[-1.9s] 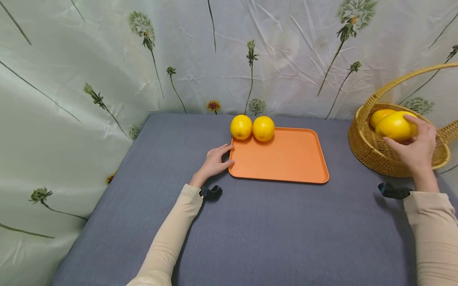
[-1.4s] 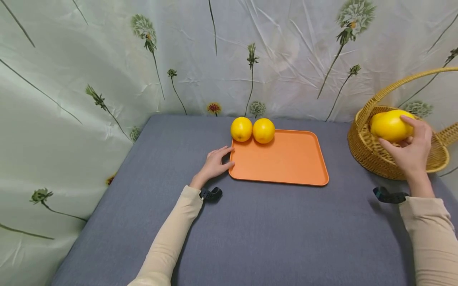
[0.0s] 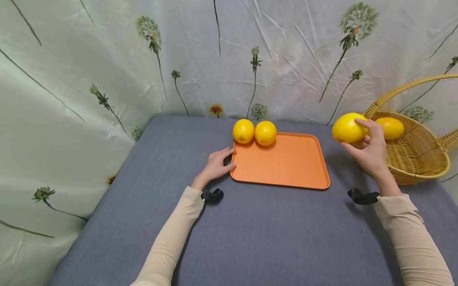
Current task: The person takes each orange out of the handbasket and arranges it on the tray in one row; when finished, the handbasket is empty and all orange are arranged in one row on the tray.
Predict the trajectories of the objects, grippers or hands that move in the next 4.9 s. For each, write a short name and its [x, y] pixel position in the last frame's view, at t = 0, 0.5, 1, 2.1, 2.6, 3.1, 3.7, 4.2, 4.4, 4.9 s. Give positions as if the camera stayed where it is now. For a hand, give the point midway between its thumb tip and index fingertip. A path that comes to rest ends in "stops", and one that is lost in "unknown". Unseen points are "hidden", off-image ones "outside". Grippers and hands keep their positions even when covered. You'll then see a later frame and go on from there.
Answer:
yellow orange: [350, 129] [332, 129] [320, 129] [298, 136] [291, 135] stops
right hand: [350, 132] [334, 132] [320, 133] [296, 136] [289, 136] [286, 134] [291, 133] [299, 135] [306, 135] [329, 132]

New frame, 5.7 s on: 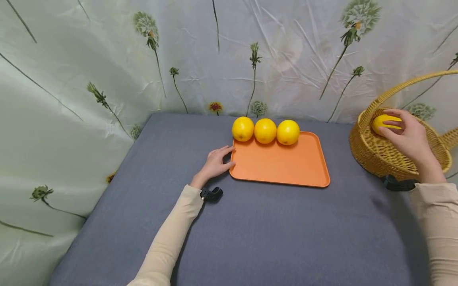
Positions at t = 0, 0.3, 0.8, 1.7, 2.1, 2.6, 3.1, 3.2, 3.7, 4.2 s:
right hand: [381, 118] [395, 108] [404, 104] [395, 115] [387, 121] [385, 123] [389, 128] [387, 126] [386, 122] [384, 119]

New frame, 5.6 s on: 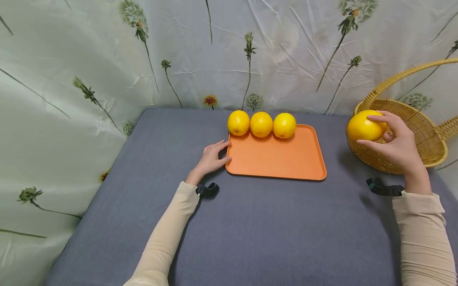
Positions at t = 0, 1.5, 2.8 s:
yellow orange: [366, 127] [310, 133] hidden
right hand: [365, 130] [305, 137] unknown

